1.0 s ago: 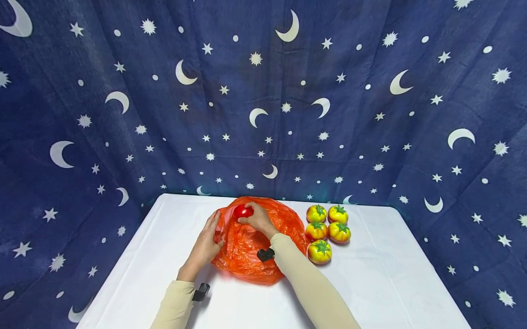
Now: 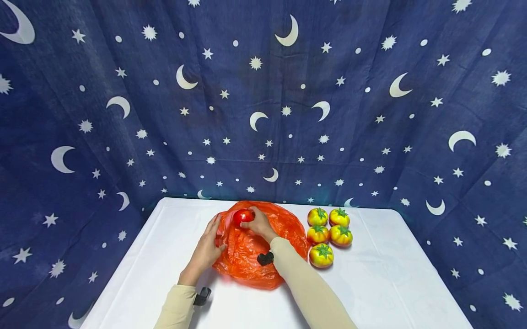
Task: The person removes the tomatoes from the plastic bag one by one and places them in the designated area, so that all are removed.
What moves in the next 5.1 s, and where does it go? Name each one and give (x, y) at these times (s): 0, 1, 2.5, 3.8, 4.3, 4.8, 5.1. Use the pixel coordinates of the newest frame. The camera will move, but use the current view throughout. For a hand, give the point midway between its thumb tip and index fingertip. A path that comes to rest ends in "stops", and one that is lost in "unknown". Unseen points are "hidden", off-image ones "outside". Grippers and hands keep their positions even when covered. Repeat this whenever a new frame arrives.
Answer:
red and yellow tomato: (244, 218) (247, 220) (260, 221) (290, 226) (298, 227) (306, 227) (311, 229)
right hand: (245, 218) (248, 219) (264, 220) (290, 224) (297, 225) (307, 225) (311, 226)

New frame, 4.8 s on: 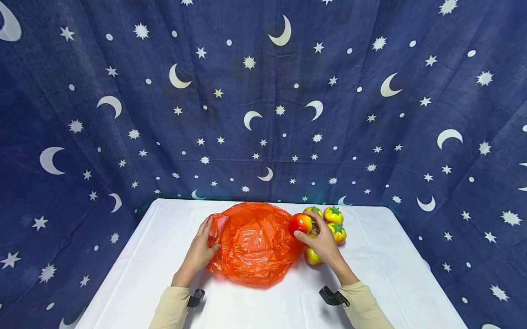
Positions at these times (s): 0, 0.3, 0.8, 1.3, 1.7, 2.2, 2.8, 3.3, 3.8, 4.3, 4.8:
red and yellow tomato: (301, 225) (305, 227) (312, 230) (318, 230) (322, 230) (325, 230) (335, 236) (340, 241) (343, 247) (344, 250) (343, 253)
right hand: (302, 223) (306, 224) (312, 226) (319, 224) (321, 225) (325, 227) (336, 233) (340, 237) (343, 243) (345, 248) (344, 251)

